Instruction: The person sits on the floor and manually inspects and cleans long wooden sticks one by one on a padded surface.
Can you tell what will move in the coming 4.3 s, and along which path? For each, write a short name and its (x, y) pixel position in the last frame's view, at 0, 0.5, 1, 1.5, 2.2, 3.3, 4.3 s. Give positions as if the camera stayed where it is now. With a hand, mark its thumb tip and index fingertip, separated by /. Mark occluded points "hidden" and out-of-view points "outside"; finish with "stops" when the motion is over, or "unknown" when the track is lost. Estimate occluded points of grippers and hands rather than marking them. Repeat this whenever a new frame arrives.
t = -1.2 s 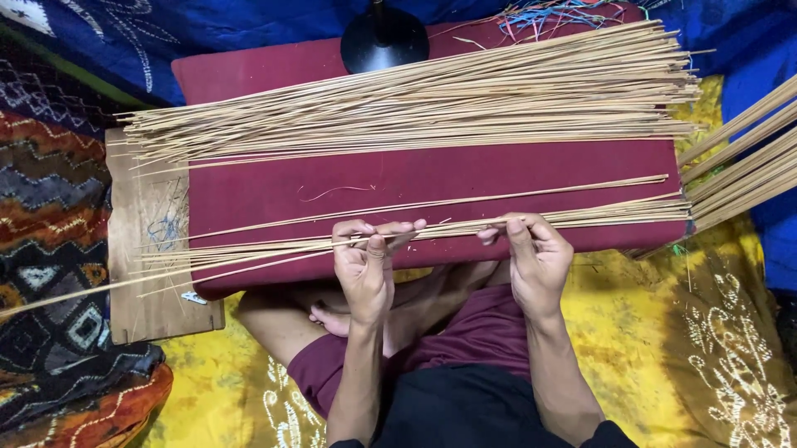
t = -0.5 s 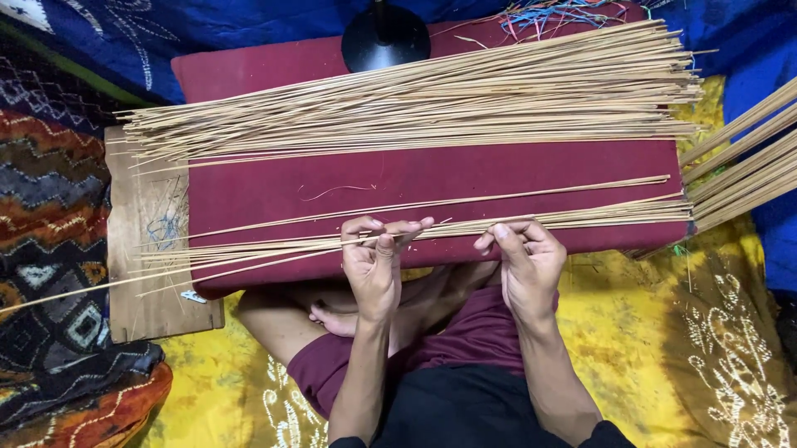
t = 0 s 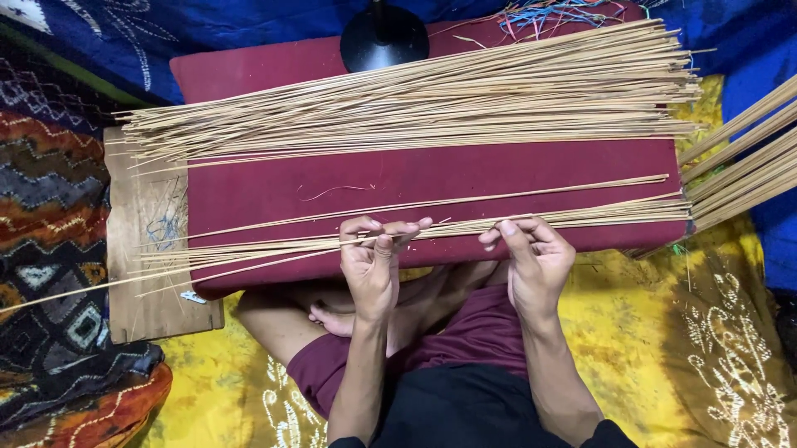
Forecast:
right hand: (505, 222)/(501, 225) (497, 234)/(494, 241) (511, 221)/(509, 224) (536, 215)/(534, 217) (565, 205)/(532, 187) (555, 217)/(510, 223) (502, 227)/(500, 225)

